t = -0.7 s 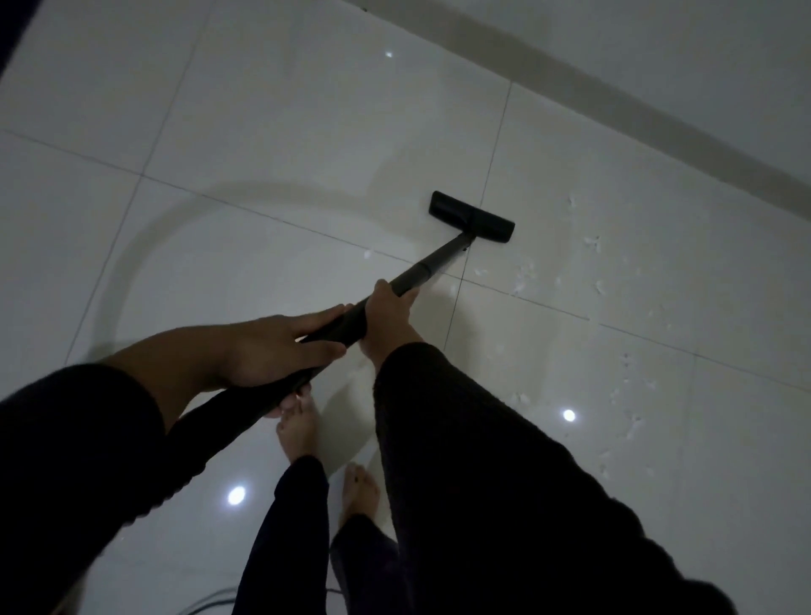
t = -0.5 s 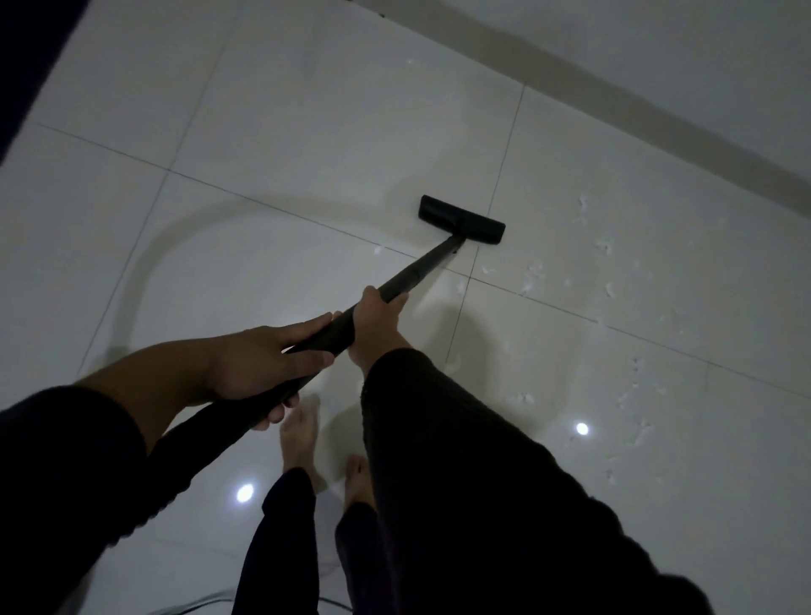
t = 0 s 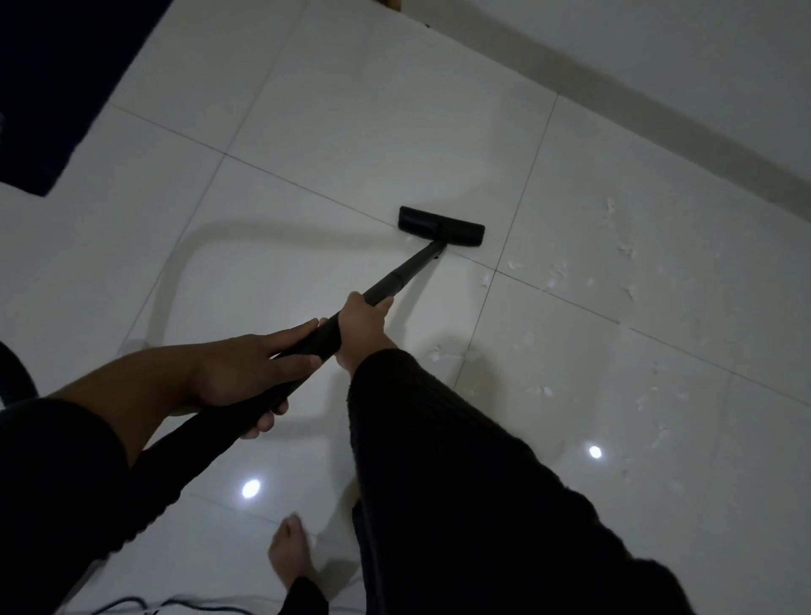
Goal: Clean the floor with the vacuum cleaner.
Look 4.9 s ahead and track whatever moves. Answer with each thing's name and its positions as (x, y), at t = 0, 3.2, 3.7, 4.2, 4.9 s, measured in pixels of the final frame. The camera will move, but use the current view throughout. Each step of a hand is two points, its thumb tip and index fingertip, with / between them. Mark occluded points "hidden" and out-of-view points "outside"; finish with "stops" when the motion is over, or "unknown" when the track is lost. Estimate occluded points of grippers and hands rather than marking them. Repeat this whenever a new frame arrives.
black vacuum wand with floor nozzle: (390, 284) outside outside outside outside
left hand: (322, 355)/(328, 313) outside outside outside outside

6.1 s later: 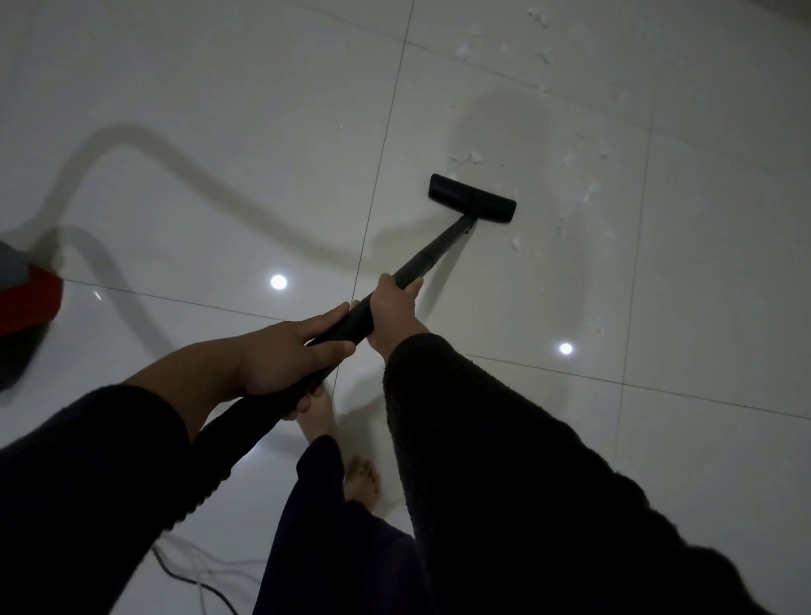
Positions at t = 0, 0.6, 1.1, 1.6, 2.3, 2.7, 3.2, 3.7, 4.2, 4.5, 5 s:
black vacuum wand with floor nozzle: (416, 266) (408, 165) (450, 72) (461, 32) (308, 19) (166, 31) (262, 7) outside outside outside outside
left hand: (356, 344)/(355, 297) (350, 221)/(353, 187) (411, 115)/(402, 91) (428, 66)/(414, 48) (239, 77)/(243, 41) (72, 86)/(89, 52) (176, 34)/(195, 17) outside outside outside outside
right hand: (378, 278)/(417, 274) (374, 184)/(412, 191) (413, 104)/(443, 110) (422, 69)/(451, 79) (278, 60)/(324, 73) (149, 71)/(210, 81) (238, 45)/(293, 64) (376, 11)/(414, 32) outside outside outside

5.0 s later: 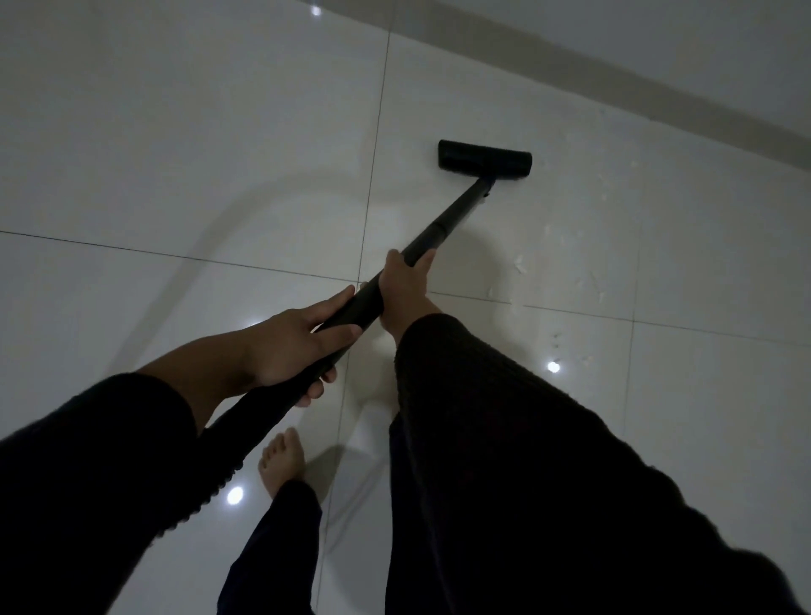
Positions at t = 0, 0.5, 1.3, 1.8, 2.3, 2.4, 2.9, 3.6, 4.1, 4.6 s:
black vacuum wand with floor nozzle: (424, 241) (485, 164) (563, 122) (578, 187) (556, 295) (553, 316) (563, 398) (585, 523) outside outside
left hand: (360, 326)/(358, 280) (439, 238)/(424, 204) (542, 170)/(519, 147) (558, 244)/(533, 212) (532, 374)/(509, 325) (525, 399)/(503, 347) (541, 512)/(516, 442) outside/(545, 595) outside outside
right hand: (389, 257)/(431, 250) (439, 193)/(474, 189) (520, 149)/(549, 147) (530, 210)/(558, 206) (509, 308)/(529, 294) (507, 324)/(538, 314) (514, 400)/(542, 378) (532, 524)/(555, 483) outside/(550, 573) outside

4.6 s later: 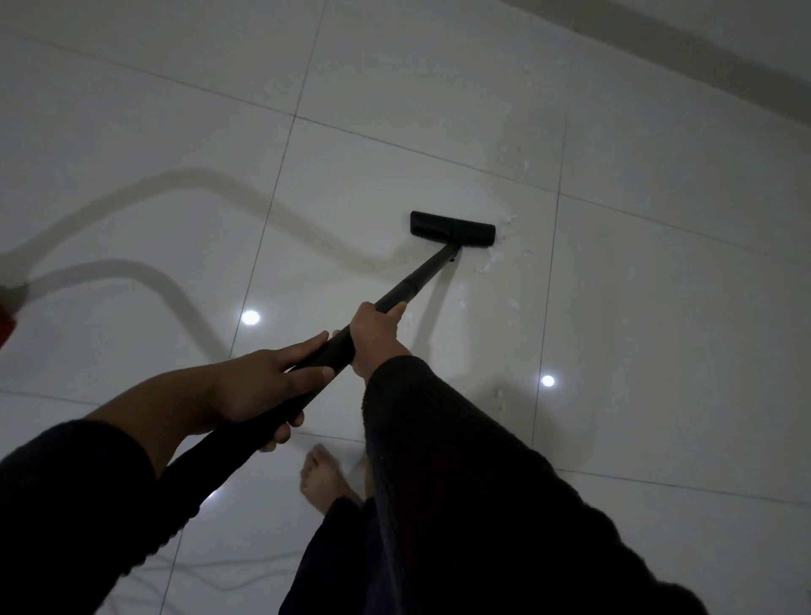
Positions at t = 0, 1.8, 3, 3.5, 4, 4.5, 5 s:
black vacuum wand with floor nozzle: (399, 294) (251, 596) (413, 595) (464, 478) (452, 406) (438, 336) (474, 227)
left hand: (335, 368)/(335, 324) outside outside (398, 590)/(396, 519) (385, 499)/(385, 440) (381, 405)/(387, 360) (430, 274)/(427, 245)
right hand: (363, 311)/(406, 300) (215, 581)/(279, 547) (376, 573)/(424, 559) (422, 476)/(458, 460) (412, 408)/(448, 401) (410, 339)/(444, 340) (443, 237)/(472, 243)

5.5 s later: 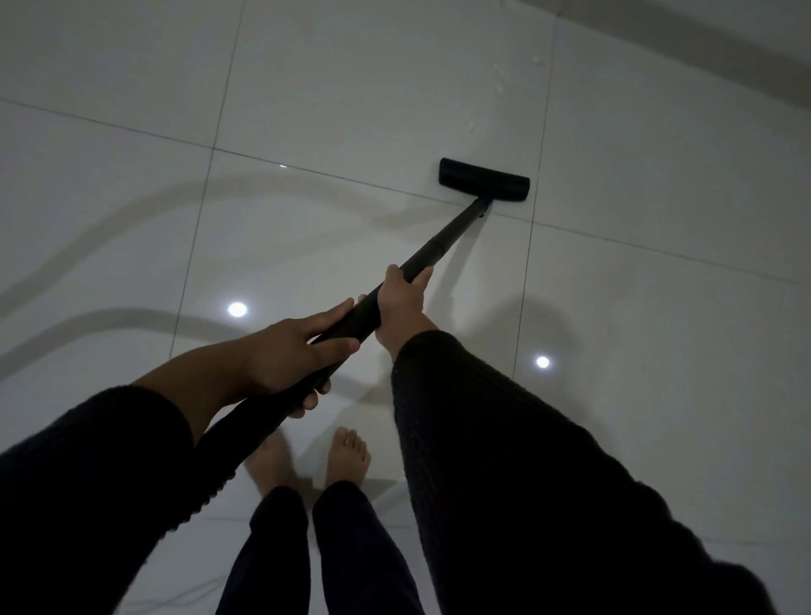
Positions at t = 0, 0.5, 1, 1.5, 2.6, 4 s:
black vacuum wand with floor nozzle: (423, 259) (443, 191) (415, 117) (455, 36) outside outside
left hand: (360, 341)/(360, 293) (378, 258)/(378, 222) (342, 165)/(344, 140) (395, 70)/(393, 56) outside outside
right hand: (388, 270)/(425, 264) (407, 210)/(444, 213) (379, 141)/(419, 153) (419, 64)/(456, 76) outside outside

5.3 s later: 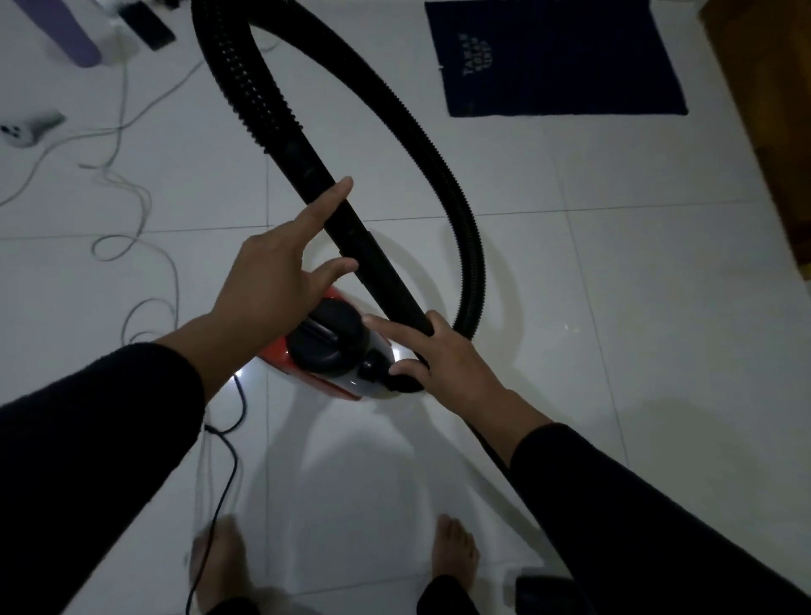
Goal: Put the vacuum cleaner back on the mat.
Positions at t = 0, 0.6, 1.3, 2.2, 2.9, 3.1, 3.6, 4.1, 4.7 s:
black vacuum wand with floor nozzle: (388, 289) (307, 293) (310, 292) (323, 299) (409, 124) outside outside outside outside
red and black vacuum canister: (332, 345) (332, 345) (332, 345) (325, 344) (359, 294) (413, 204) outside outside outside
left hand: (355, 262)/(342, 173) (254, 316)/(250, 285) (269, 321)/(274, 302) (296, 318)/(301, 296) (330, 184)/(350, 161) (392, 13)/outside outside outside outside
right hand: (390, 355)/(375, 303) (302, 335)/(280, 302) (298, 329)/(289, 296) (326, 341)/(303, 313) (394, 214)/(367, 165) (477, 28)/outside outside outside outside

